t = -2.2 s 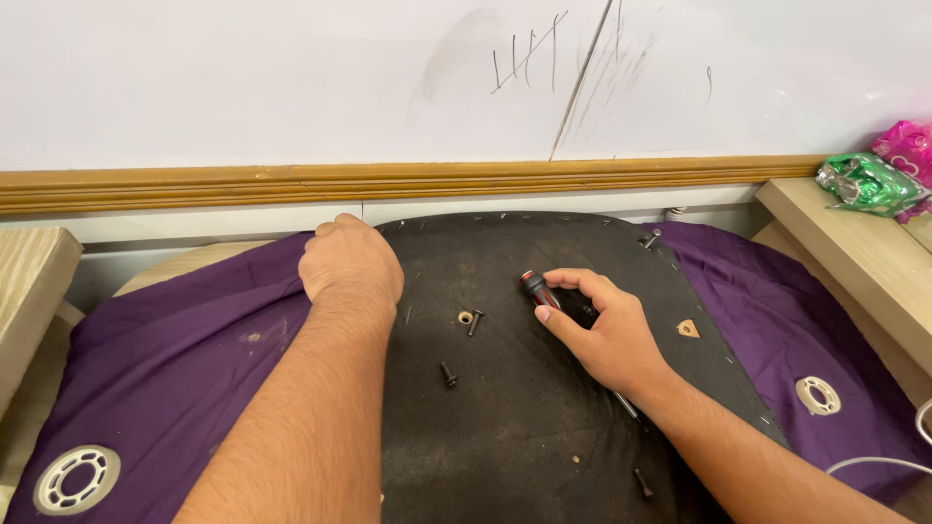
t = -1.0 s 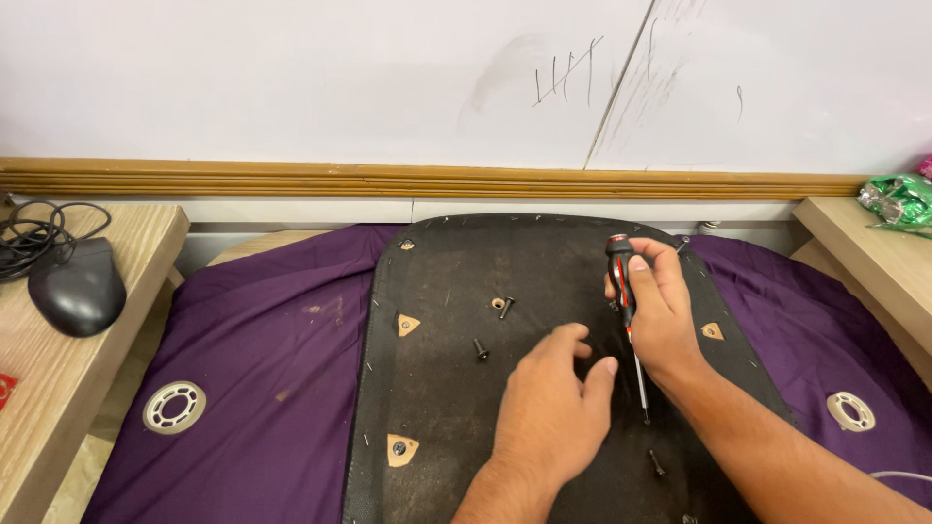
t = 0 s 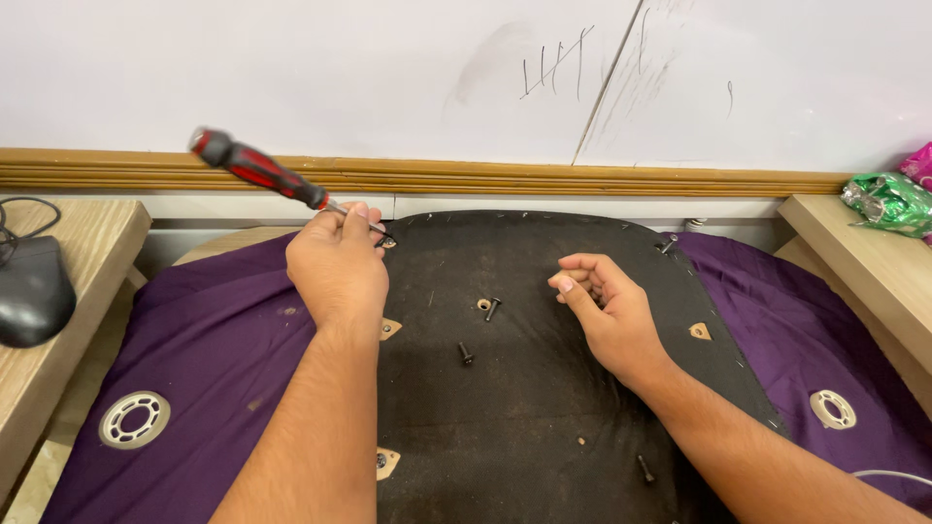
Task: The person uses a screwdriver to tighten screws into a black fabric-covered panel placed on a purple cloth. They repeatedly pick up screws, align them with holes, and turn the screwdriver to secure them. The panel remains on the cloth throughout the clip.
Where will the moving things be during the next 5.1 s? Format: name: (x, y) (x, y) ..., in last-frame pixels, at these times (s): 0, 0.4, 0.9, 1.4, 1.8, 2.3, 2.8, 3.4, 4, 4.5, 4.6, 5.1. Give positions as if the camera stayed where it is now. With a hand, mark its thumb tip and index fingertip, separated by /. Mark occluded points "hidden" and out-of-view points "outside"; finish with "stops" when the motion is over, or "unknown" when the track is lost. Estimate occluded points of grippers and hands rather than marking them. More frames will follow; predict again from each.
red and black screwdriver: (299, 189) (346, 195) (351, 187) (371, 183) (352, 185) (381, 195) (376, 185) (378, 187) (378, 189) (379, 185) (381, 188) (368, 185)
left hand: (362, 204)/(373, 212) (375, 215)/(375, 221) (381, 208)/(383, 218) (386, 207)/(385, 211) (379, 208)/(379, 214) (395, 213)/(389, 220) (395, 211)/(384, 217) (392, 183)/(381, 188) (404, 184)/(377, 194) (399, 189)/(381, 200) (403, 188)/(380, 202) (384, 184)/(380, 188)
right hand: (563, 284)/(562, 266) (560, 293)/(559, 285) stops

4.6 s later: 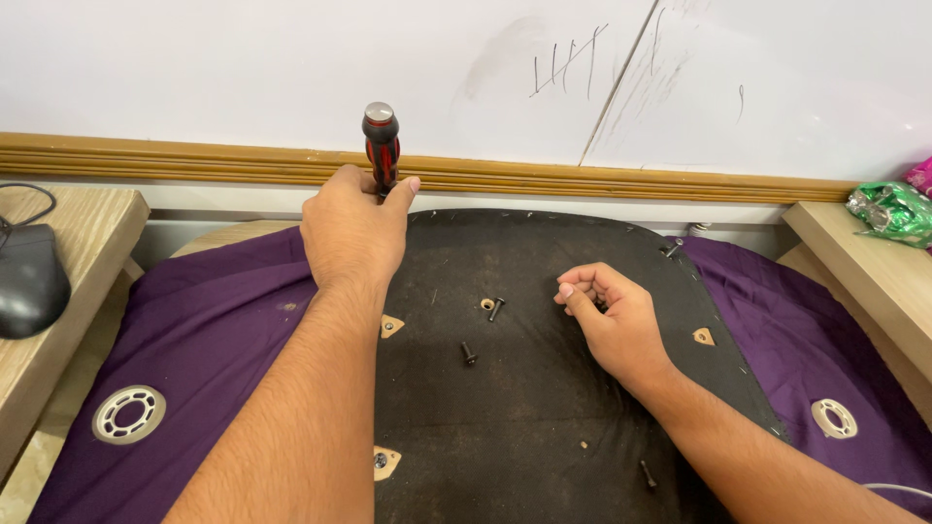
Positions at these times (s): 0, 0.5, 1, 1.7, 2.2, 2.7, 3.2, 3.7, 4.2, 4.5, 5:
red and black screwdriver: (386, 185) (373, 181) (385, 200) (492, 280) (544, 302) stops
black screw: hidden hidden hidden (555, 348) (461, 283) (389, 234) hidden hidden hidden hidden hidden
left hand: (409, 186)/(384, 199) (389, 181)/(385, 185) (404, 188)/(398, 193) (523, 263)/(514, 283) (536, 294)/(525, 315) (392, 254)/(377, 233) (394, 236)/(385, 235) (393, 235)/(380, 241) (391, 238)/(383, 243) (381, 251)/(371, 226) (388, 248)/(372, 229)
right hand: (568, 290)/(563, 286) (565, 288)/(561, 285) (567, 288)/(562, 287) (559, 301)/(552, 283) (549, 334)/(548, 265) (551, 321)/(552, 276) stops

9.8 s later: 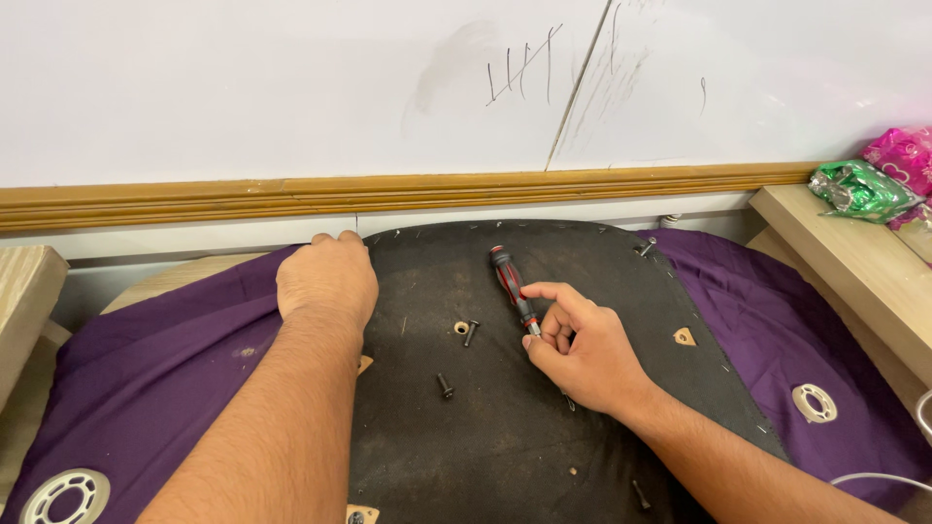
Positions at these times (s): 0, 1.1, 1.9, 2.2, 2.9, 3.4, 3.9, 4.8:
left hand: (351, 259)/(336, 257) (350, 277)/(343, 247) (352, 268)/(342, 259) (350, 271)/(337, 261) (358, 268)/(342, 251) (347, 273)/(336, 247) (349, 268)/(341, 282) (346, 269)/(335, 258)

